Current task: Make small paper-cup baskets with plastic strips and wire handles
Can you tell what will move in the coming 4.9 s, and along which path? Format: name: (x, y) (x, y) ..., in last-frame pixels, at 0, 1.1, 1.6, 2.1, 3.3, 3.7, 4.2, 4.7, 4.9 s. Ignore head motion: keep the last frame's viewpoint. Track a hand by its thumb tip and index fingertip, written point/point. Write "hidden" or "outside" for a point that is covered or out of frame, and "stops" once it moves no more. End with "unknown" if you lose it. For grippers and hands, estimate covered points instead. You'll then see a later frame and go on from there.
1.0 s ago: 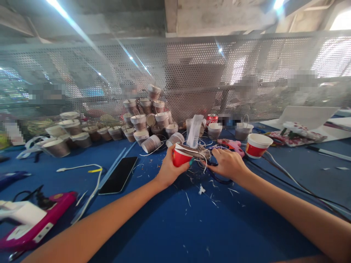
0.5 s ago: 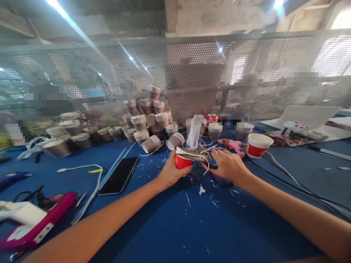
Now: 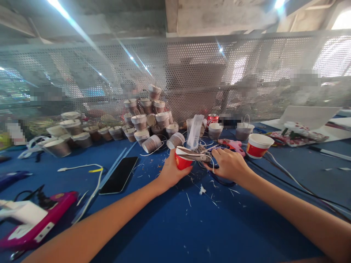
blue-handled scissors: (208, 159) (208, 158) (208, 156) (208, 158) (208, 158) (208, 157) (207, 157) (208, 156) (209, 151)
left hand: (191, 166)/(182, 151) (191, 166)/(178, 147) (189, 163)/(177, 144) (191, 165)/(181, 150) (192, 166)/(179, 148) stops
right hand: (205, 162)/(214, 156) (204, 163)/(214, 156) (204, 162)/(215, 157) (204, 162)/(214, 156) (204, 163)/(214, 157) (204, 162)/(214, 154) (204, 162)/(214, 156) (203, 162)/(213, 157) (207, 154)/(217, 154)

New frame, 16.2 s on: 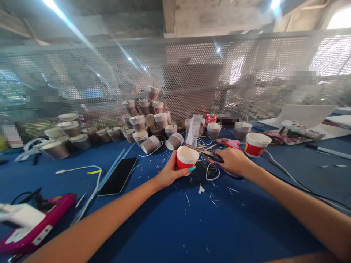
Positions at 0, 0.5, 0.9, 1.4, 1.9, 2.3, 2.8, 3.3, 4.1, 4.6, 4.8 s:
red and white paper cup: (187, 159) (187, 164) (187, 166) (188, 168) (186, 162) (187, 164) (187, 164) (188, 167) (186, 164) stops
left hand: (191, 171)/(186, 153) (193, 181)/(189, 157) (191, 182)/(192, 158) (191, 186)/(194, 162) (191, 177)/(190, 155) (191, 180)/(190, 154) (188, 182)/(192, 157) (186, 185)/(193, 160) (190, 180)/(193, 160) (190, 177)/(189, 155) (191, 178)/(191, 154)

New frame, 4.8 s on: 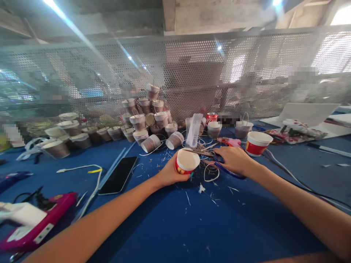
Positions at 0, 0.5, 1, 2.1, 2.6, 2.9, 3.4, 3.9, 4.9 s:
red and white paper cup: (187, 161) (186, 163) (186, 160) (187, 162) (187, 165) (187, 159) (188, 160) (187, 160) (178, 158)
left hand: (191, 177)/(191, 153) (191, 179)/(191, 156) (192, 174)/(188, 152) (194, 179)/(191, 154) (193, 181)/(194, 159) (191, 174)/(189, 152) (190, 175)/(190, 151) (188, 176)/(189, 154) (186, 162)/(186, 155)

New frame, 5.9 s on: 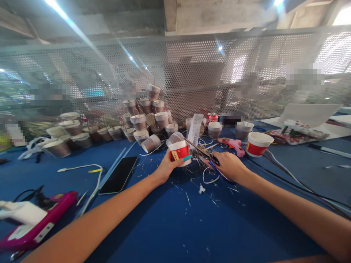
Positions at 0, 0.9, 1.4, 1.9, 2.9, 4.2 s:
red and white paper cup: (180, 153) (183, 156) (186, 160) stops
left hand: (185, 160)/(181, 149) (193, 168)/(183, 149) (196, 171)/(185, 154) (196, 172)/(185, 155) (193, 174)/(187, 152) (189, 176)/(192, 157)
right hand: (206, 159)/(215, 163) (210, 155)/(219, 152) (212, 159)/(219, 157) (212, 160)/(218, 157) (212, 160)/(219, 157) (210, 158)/(217, 153)

